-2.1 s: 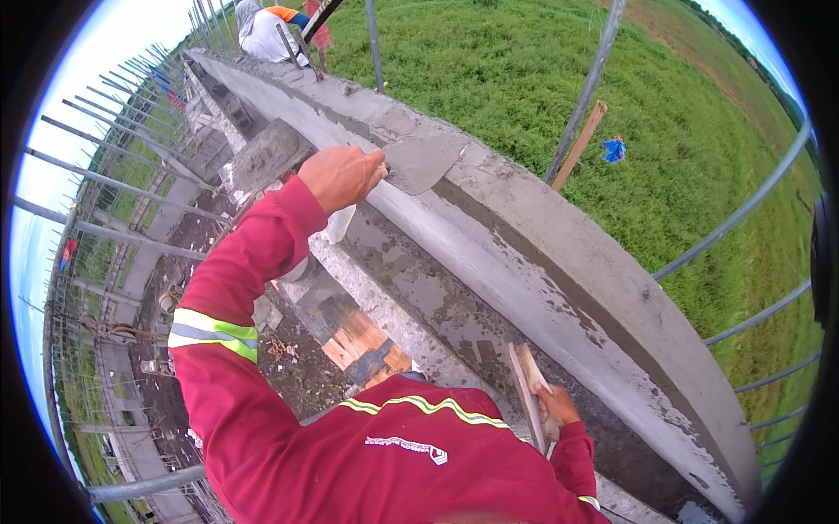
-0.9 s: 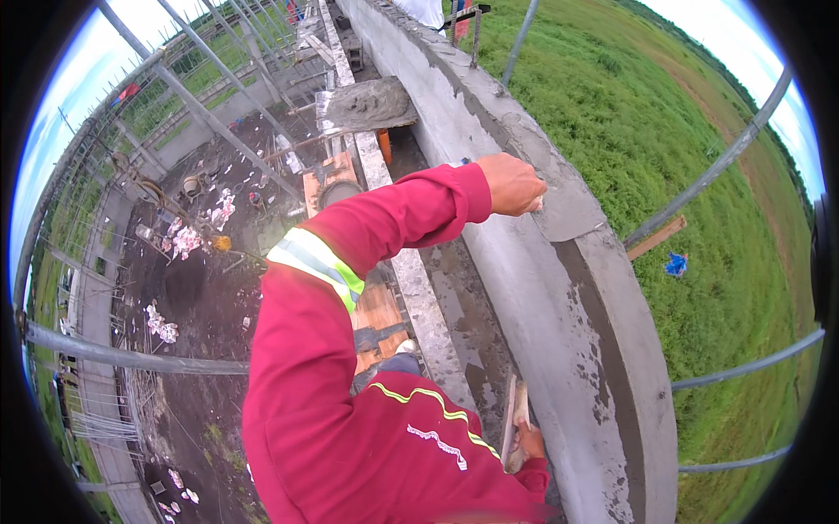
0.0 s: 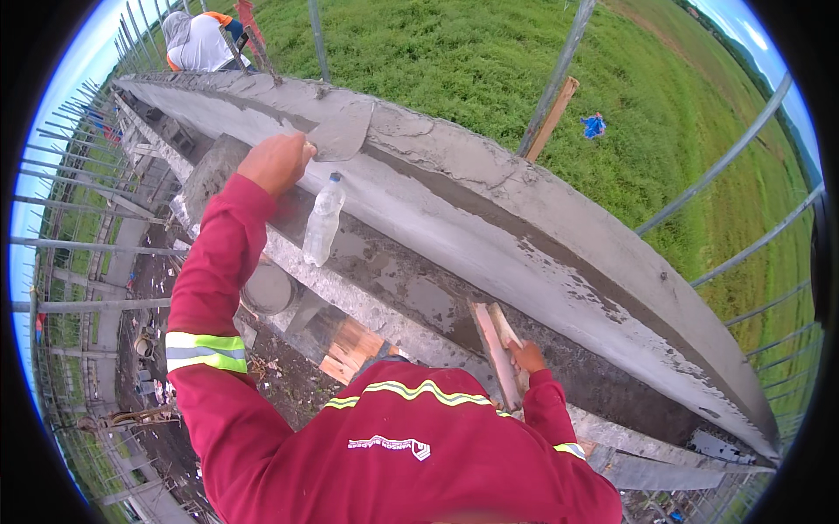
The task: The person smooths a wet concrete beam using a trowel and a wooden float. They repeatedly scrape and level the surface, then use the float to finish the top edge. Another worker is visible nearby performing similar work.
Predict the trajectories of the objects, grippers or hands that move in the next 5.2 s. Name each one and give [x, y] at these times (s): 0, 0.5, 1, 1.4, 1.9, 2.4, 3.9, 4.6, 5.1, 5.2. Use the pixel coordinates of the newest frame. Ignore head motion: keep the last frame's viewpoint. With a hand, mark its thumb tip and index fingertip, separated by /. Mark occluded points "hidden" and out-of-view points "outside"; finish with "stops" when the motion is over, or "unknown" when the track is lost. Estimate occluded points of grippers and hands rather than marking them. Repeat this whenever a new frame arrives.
metal trowel: [337, 135] [483, 185] [395, 133] [348, 165] [231, 276] [198, 210] [232, 175] [301, 78] [346, 121] [361, 132]
wooden float: [499, 351] [488, 348] [487, 352] [491, 350] [475, 332] [477, 322] [451, 326] [462, 351] [475, 342] [476, 342]
left hand: [320, 152]/[306, 149] [437, 202]/[417, 189] [364, 147]/[346, 141] [312, 190]/[294, 191] [241, 299]/[238, 306] [202, 224]/[201, 230] [192, 210]/[209, 214] [259, 123]/[257, 111] [300, 129]/[298, 148] [312, 139]/[308, 159]
right hand: [507, 340]/[511, 353] [498, 339]/[502, 352] [495, 342]/[499, 354] [499, 338]/[503, 349] [477, 321]/[480, 330] [478, 314]/[487, 330] [458, 314]/[466, 331] [470, 345]/[472, 357] [484, 331]/[485, 344] [484, 331]/[486, 344]

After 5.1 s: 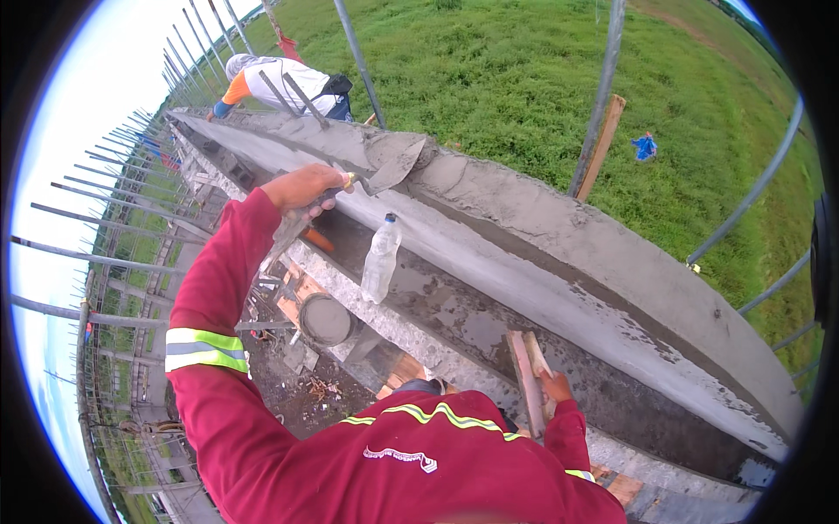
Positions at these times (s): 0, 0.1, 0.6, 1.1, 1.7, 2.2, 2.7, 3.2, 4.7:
metal trowel: [392, 168] [406, 178] [459, 197] [417, 184] [520, 213] [531, 203] [544, 194] [526, 209] [519, 227]
left hand: [346, 178]/[347, 196] [358, 188]/[356, 207] [406, 214]/[400, 230] [384, 202]/[373, 213] [476, 233]/[455, 256] [460, 204]/[453, 181] [486, 161]/[470, 147] [457, 194]/[440, 180] [439, 249]/[420, 233]

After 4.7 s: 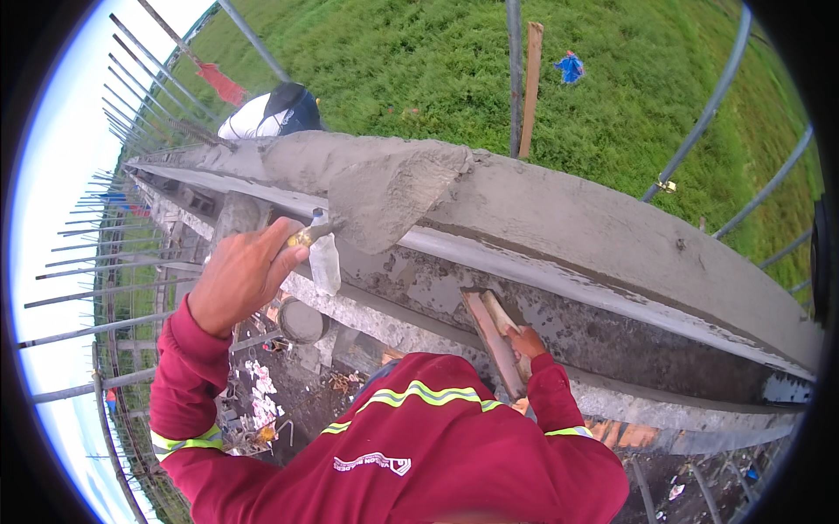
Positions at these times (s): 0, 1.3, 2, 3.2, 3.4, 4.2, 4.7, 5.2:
metal trowel: [388, 200] [407, 164] [363, 174] [416, 210] [350, 201] [529, 293] [263, 249] [275, 243]
wooden float: [496, 339] [501, 346] [506, 333] [511, 333] [517, 343] [533, 363] [500, 336] [396, 289]
left hand: [303, 249]/[287, 238] [338, 150]/[320, 141] [319, 206]/[304, 204] [409, 256]/[399, 249] [365, 240]/[369, 243] [483, 321]/[475, 307] [278, 290]/[279, 291] [289, 273]/[291, 274]
right hand: [505, 327]/[511, 341] [513, 335]/[513, 348] [513, 320]/[519, 336] [517, 326]/[526, 342] [525, 336]/[534, 351] [539, 359]/[542, 374] [500, 336]/[514, 342] [399, 298]/[416, 290]

